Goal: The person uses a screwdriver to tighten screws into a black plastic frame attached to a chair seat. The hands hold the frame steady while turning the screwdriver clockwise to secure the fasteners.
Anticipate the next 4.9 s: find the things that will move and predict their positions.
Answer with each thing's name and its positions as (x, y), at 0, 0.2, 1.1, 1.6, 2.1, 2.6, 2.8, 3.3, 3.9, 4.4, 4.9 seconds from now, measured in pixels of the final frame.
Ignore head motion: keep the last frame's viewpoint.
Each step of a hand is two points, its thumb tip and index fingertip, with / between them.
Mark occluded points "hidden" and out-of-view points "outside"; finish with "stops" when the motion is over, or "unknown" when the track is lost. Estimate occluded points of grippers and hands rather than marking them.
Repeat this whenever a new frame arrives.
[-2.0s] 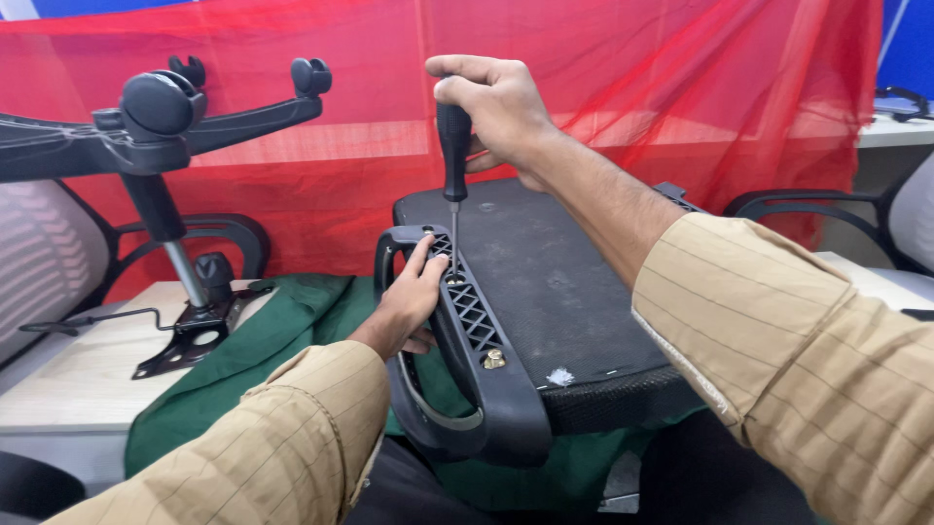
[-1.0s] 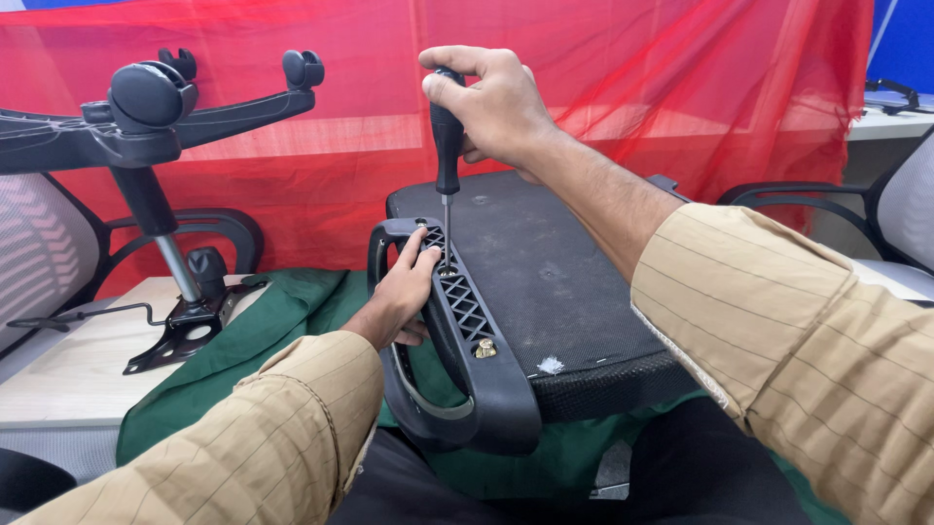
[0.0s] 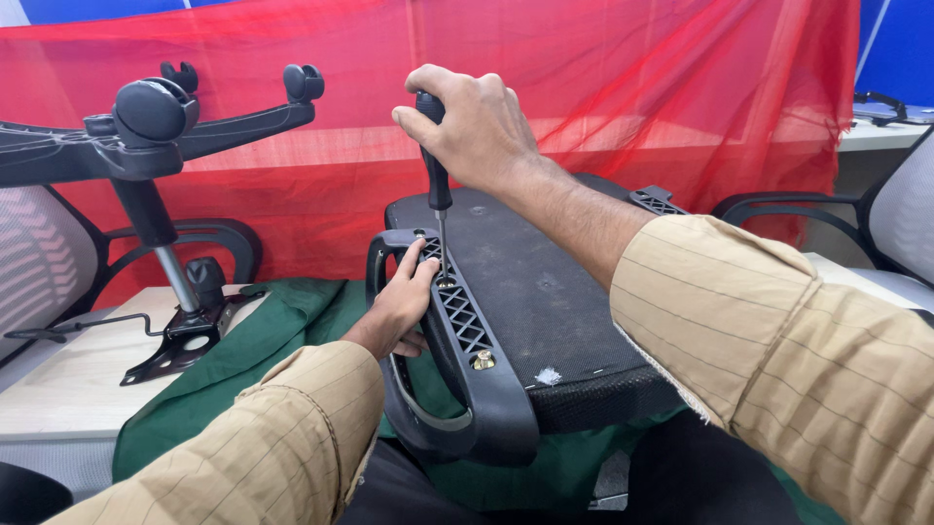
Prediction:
right hand: (401, 110)/(416, 84) (400, 79)/(400, 55) (404, 105)/(407, 64) (420, 100)/(420, 77) (400, 106)/(415, 67) (409, 101)/(403, 76) (399, 98)/(405, 73) (402, 112)/(409, 66) (406, 108)/(408, 81) (405, 96)/(399, 78) (422, 110)/(423, 80)

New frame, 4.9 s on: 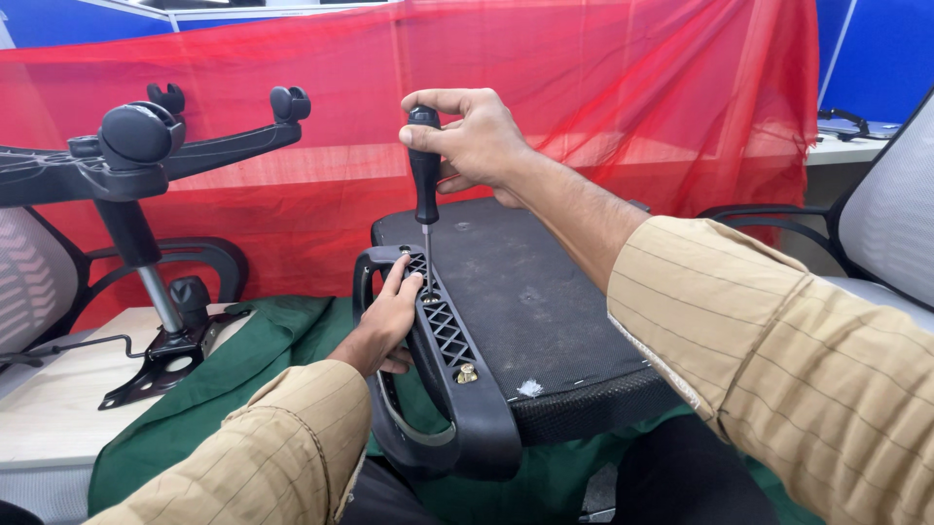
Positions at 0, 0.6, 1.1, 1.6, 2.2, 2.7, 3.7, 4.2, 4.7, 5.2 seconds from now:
black-handled screwdriver: (426, 201) (420, 204) (430, 208) (425, 203) (439, 201) (484, 215) (482, 231) (476, 233) (493, 228) (454, 239)
right hand: (404, 133)/(405, 104) (386, 125)/(396, 117) (397, 93)/(394, 107) (394, 84)/(386, 100) (426, 78)/(416, 112) (459, 46)/(450, 87) (448, 64)/(437, 106) (444, 70)/(433, 111) (477, 88)/(466, 118) (424, 124)/(397, 119)

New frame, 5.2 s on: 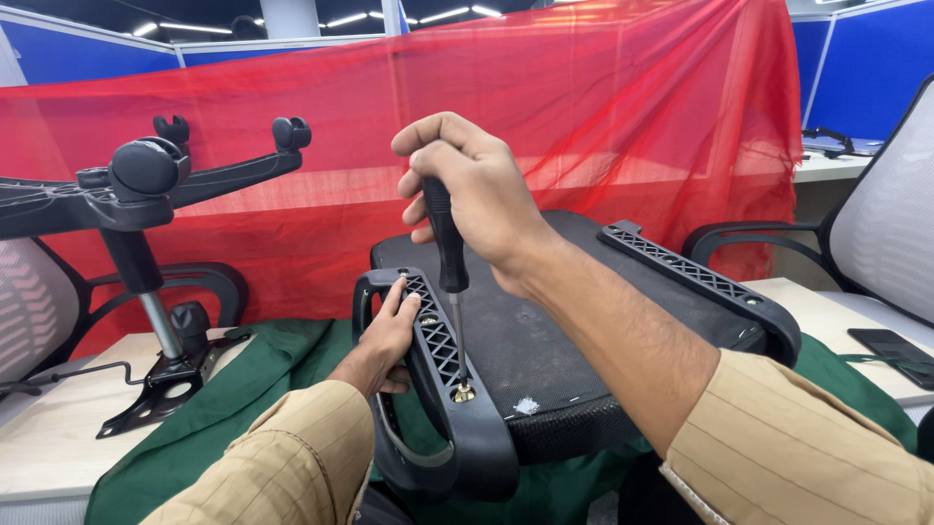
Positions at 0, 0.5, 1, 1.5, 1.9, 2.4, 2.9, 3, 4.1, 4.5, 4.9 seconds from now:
black-handled screwdriver: (451, 258) (465, 271) (450, 270) (451, 270) (452, 274) (448, 270) (459, 264) (464, 262) (455, 266) (458, 272) (449, 269)
left hand: (414, 296)/(403, 283) (479, 335)/(447, 299) (461, 324)/(447, 295) (472, 305)/(445, 290) (472, 298)/(427, 271) (468, 306)/(421, 277) (466, 306)/(421, 277) (463, 306)/(420, 277) (458, 304)/(421, 278) stops
right hand: (420, 149)/(395, 145) (427, 171)/(428, 138) (397, 179)/(405, 131) (420, 156)/(405, 140) (402, 177)/(412, 139) (425, 150)/(393, 142) (416, 150)/(421, 148) (451, 136)/(422, 129) (410, 167)/(418, 129) (408, 168)/(428, 147) (428, 154)/(400, 135)

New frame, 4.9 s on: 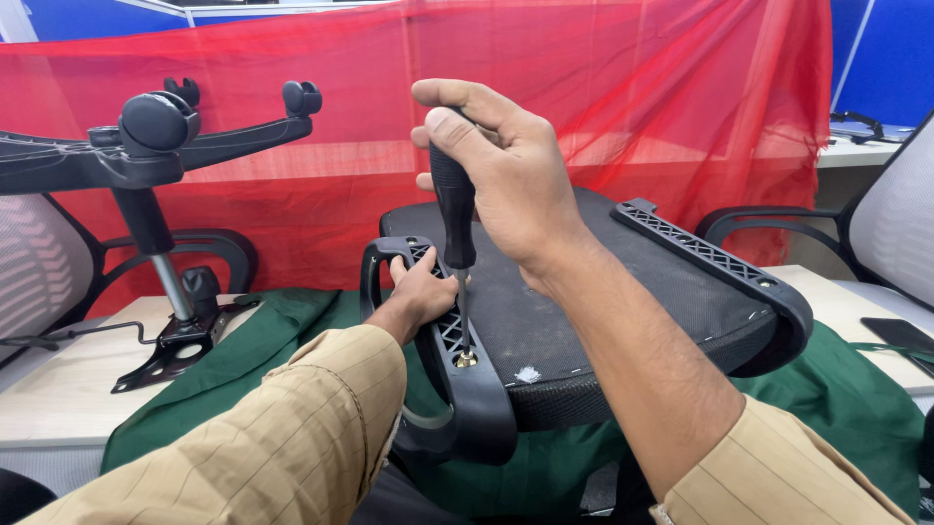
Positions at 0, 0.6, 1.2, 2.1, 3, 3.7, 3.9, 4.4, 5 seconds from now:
right hand: (441, 112)/(413, 93) (443, 113)/(415, 91) (434, 123)/(453, 113) (413, 126)/(422, 94) (415, 126)/(424, 123) (461, 130)/(429, 92) (442, 125)/(444, 83) (450, 118)/(417, 97) (416, 136)/(434, 106)

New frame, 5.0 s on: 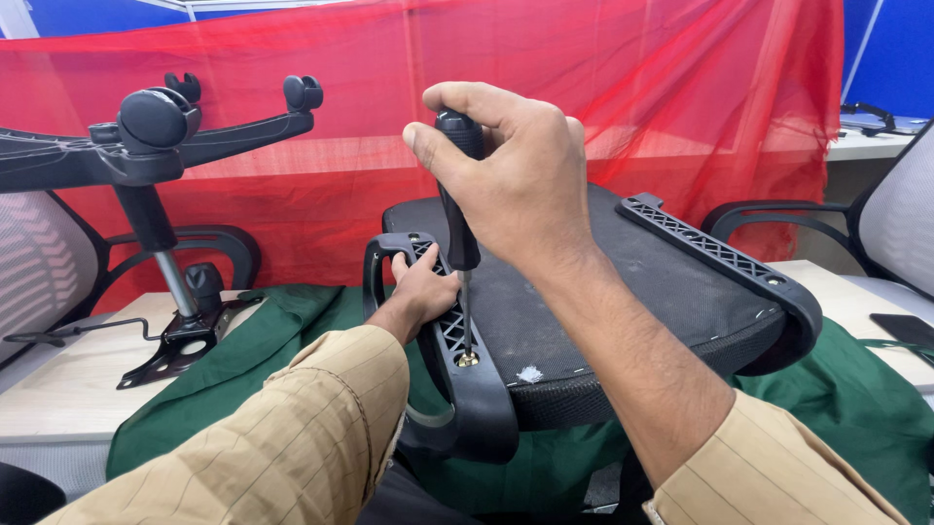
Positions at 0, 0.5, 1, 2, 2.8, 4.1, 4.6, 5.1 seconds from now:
right hand: (414, 132)/(432, 100) (419, 116)/(424, 102) (431, 122)/(441, 96) (432, 116)/(429, 83) (451, 81)/(416, 97) (417, 122)/(427, 111) (427, 111)/(425, 117) (424, 121)/(432, 113)

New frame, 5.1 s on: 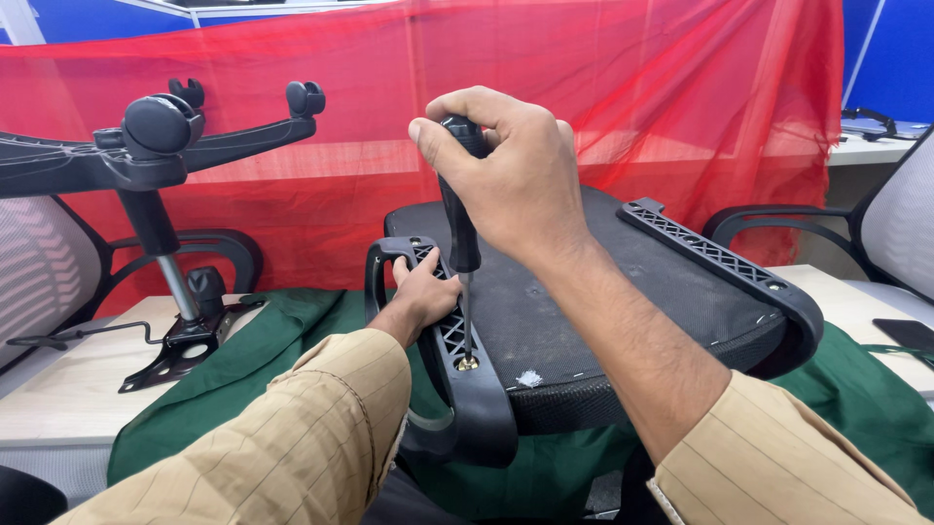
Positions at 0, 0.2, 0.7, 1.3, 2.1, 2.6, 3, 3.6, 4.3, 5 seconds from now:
black-handled screwdriver: (464, 239) (466, 239) (462, 235) (468, 235) (454, 243) (470, 234) (471, 244) (455, 235) (439, 242) (450, 244)
left hand: (472, 271)/(431, 251) (471, 273)/(431, 249) (470, 272)/(431, 248) (467, 272)/(431, 247) (469, 274)/(432, 245) (465, 271)/(429, 247) (463, 276)/(431, 249) (463, 279)/(451, 251) (474, 271)/(466, 254) (465, 280)/(458, 251)
right hand: (423, 126)/(431, 118) (411, 122)/(425, 111) (443, 112)/(418, 101) (451, 95)/(416, 96) (412, 129)/(415, 97) (459, 118)/(438, 97) (436, 130)/(455, 117) (432, 124)/(418, 95) (410, 121)/(386, 124) (407, 131)/(421, 112)

